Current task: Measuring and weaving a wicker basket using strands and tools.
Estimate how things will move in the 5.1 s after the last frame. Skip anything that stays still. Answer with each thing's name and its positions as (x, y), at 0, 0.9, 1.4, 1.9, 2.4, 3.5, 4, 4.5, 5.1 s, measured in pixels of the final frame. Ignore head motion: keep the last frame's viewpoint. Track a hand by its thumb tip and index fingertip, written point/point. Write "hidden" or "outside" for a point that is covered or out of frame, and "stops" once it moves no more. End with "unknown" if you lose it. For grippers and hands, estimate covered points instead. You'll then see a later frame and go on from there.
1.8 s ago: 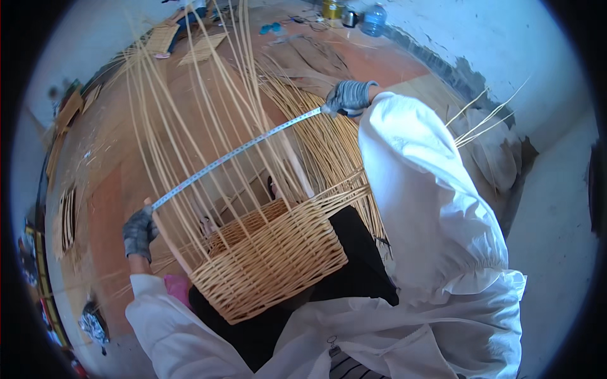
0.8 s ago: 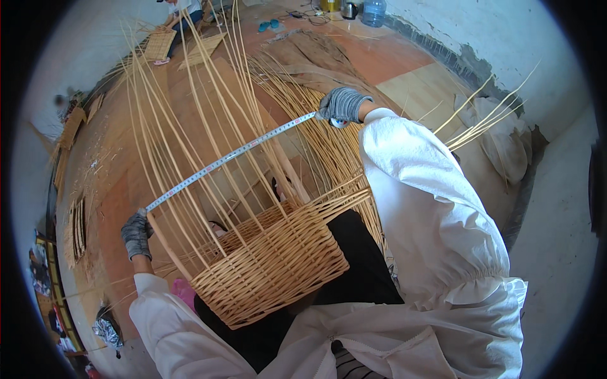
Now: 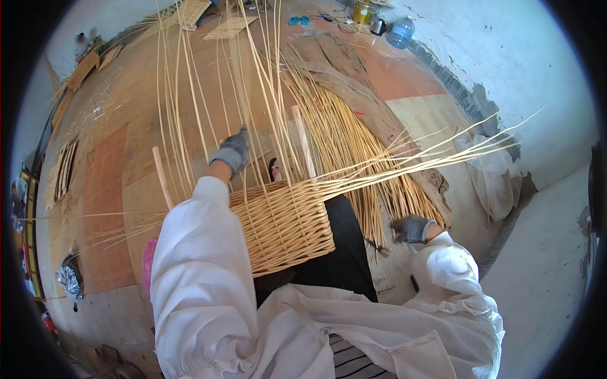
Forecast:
wicker basket with upright stakes: (277, 226) (254, 233) (260, 245) (258, 241) (230, 157) (259, 167) (259, 184) (236, 203) (233, 180)
left hand: (233, 142)/(228, 138) (177, 208)/(178, 204) (226, 221)/(221, 221) (169, 208)/(175, 218) (188, 332)/(192, 315) (187, 245)/(202, 261) (149, 284)/(171, 283) (258, 279)/(220, 263) (260, 281)/(242, 270)
right hand: (393, 242)/(391, 227) (295, 156)/(306, 160) (261, 220)/(265, 217) (297, 161)/(310, 160) (388, 55)/(387, 66) (371, 47)/(368, 68) (405, 117)/(393, 135) (407, 254)/(368, 243) (386, 318)/(382, 306)

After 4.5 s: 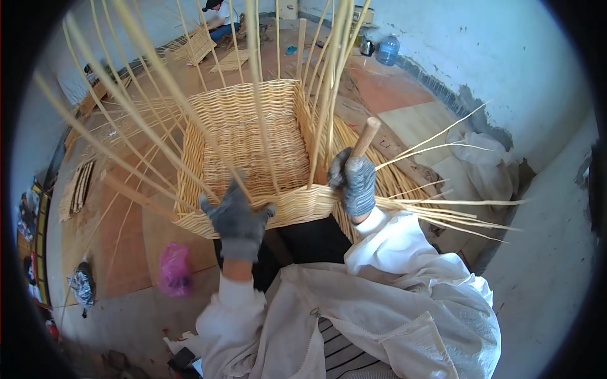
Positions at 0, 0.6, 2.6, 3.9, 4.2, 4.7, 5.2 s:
wicker basket with upright stakes: (256, 156) (254, 155) (271, 165) (269, 213) (263, 224) (265, 220) (240, 224)
left hand: (269, 205)/(243, 189) (270, 221)/(257, 209) (177, 161)/(187, 159) (236, 219)/(231, 214) (249, 178)/(247, 176) (206, 234)/(192, 233) (188, 264)/(178, 237)
right hand: (357, 155)/(340, 168) (370, 239)/(366, 231) (301, 90)/(301, 97) (293, 169)/(288, 160) (259, 154)/(258, 146) (403, 212)/(401, 212) (385, 283)/(386, 284)

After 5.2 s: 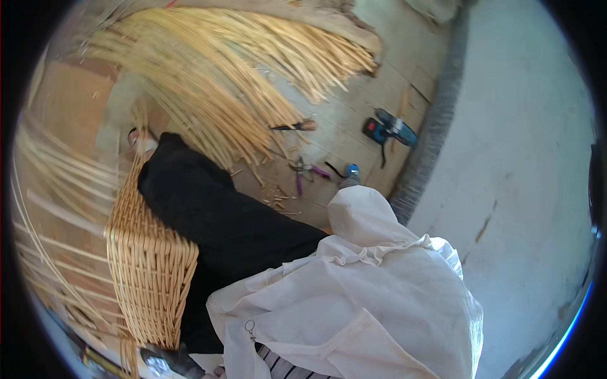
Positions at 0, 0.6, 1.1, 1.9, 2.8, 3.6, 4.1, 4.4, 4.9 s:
wicker basket with upright stakes: (152, 265) (154, 257) (154, 257) (154, 257) (175, 234) (177, 235) (163, 240) (164, 241) (168, 252)
tape measure: (352, 171) (345, 137) (208, 306) (206, 334) (35, 181) (44, 138) (336, 143) (354, 173) hidden
left hand: (172, 344)/(147, 342) (200, 337)/(186, 333) (213, 317)/(191, 316) (201, 332)/(200, 331) (84, 289)/(77, 289) (88, 309)/(85, 306) (183, 329)/(174, 325) (180, 333)/(171, 330) (183, 338)/(174, 335)
right hand: (342, 163)/(343, 162) (344, 128)/(344, 127) (220, 320)/(204, 299) (204, 341)/(179, 331) (27, 216)/(24, 197) (31, 171)/(30, 152) (335, 131)/(333, 138) (345, 167)/(353, 170) (314, 136)/(324, 134)

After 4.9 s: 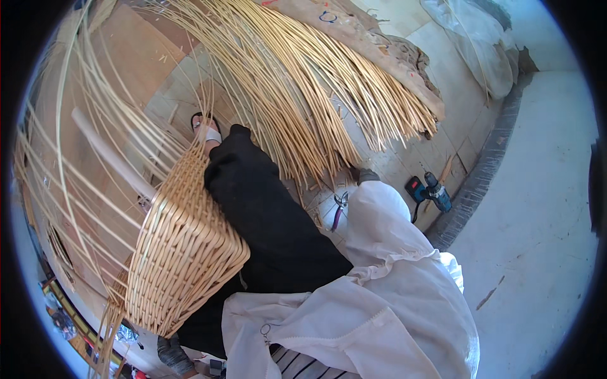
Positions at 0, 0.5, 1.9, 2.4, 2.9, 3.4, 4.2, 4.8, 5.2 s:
wicker basket with upright stakes: (180, 248) (165, 242) (148, 206) (149, 209) (168, 232) (180, 228) (174, 237) (191, 207) (188, 221)
awl with wooden handle: (349, 168) (382, 209) (185, 349) (127, 321) (172, 143) (190, 180) (216, 300) (338, 143) hidden
left hand: (173, 335)/(164, 329) (156, 334)/(147, 333) (134, 277)/(120, 269) (141, 281)/(123, 274) (170, 328)/(154, 323) (178, 304)/(169, 297) (143, 307)/(140, 297) (150, 281)/(144, 271) (149, 285)/(138, 276)
right hand: (348, 174)/(358, 174) (418, 192)/(411, 169) (162, 335)/(154, 326) (154, 332)/(152, 320) (201, 182)/(208, 164) (211, 202)/(210, 172) (241, 304)/(241, 294) (343, 152)/(345, 152) (181, 160)/(191, 136)

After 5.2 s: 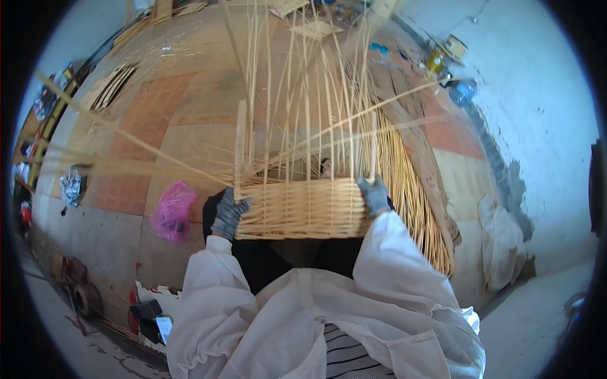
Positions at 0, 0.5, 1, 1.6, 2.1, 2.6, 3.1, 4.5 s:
wicker basket with upright stakes: (302, 208) (290, 204) (280, 204) (275, 210) (291, 205) (288, 207) (294, 209) (297, 208)
left hand: (250, 202)/(242, 189) (252, 188)/(242, 171) (255, 192)/(246, 185) (254, 191)/(242, 181) (249, 192)/(238, 183) (259, 181)/(250, 179) (249, 177)/(242, 181) (289, 183)/(278, 184)
right hand: (358, 181)/(365, 178) (308, 174)/(308, 168) (266, 132)/(274, 121) (220, 175)/(234, 170) (282, 178)/(281, 173) (278, 126)/(279, 119) (314, 144)/(315, 132) (352, 160)/(358, 149)

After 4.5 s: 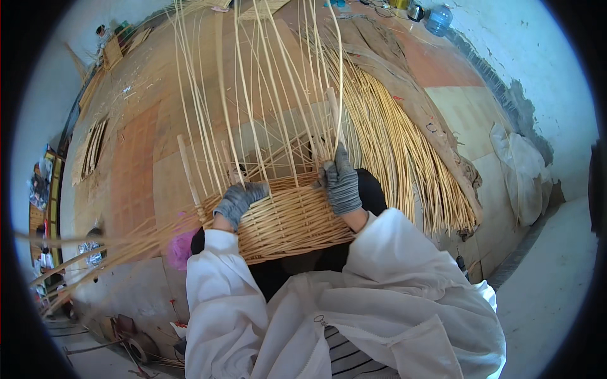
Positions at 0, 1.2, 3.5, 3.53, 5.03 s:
wicker basket with upright stakes: (285, 216) (312, 208) (283, 208) (284, 207) (290, 212)
left hand: (272, 189)/(264, 192) (335, 163)/(305, 172) (263, 185)/(254, 186) (266, 181)/(257, 183) (366, 185)/(341, 155)
right hand: (325, 150)/(331, 133) (367, 144)/(362, 147) (261, 128)/(258, 117) (267, 120)/(263, 110) (345, 123)/(344, 96)

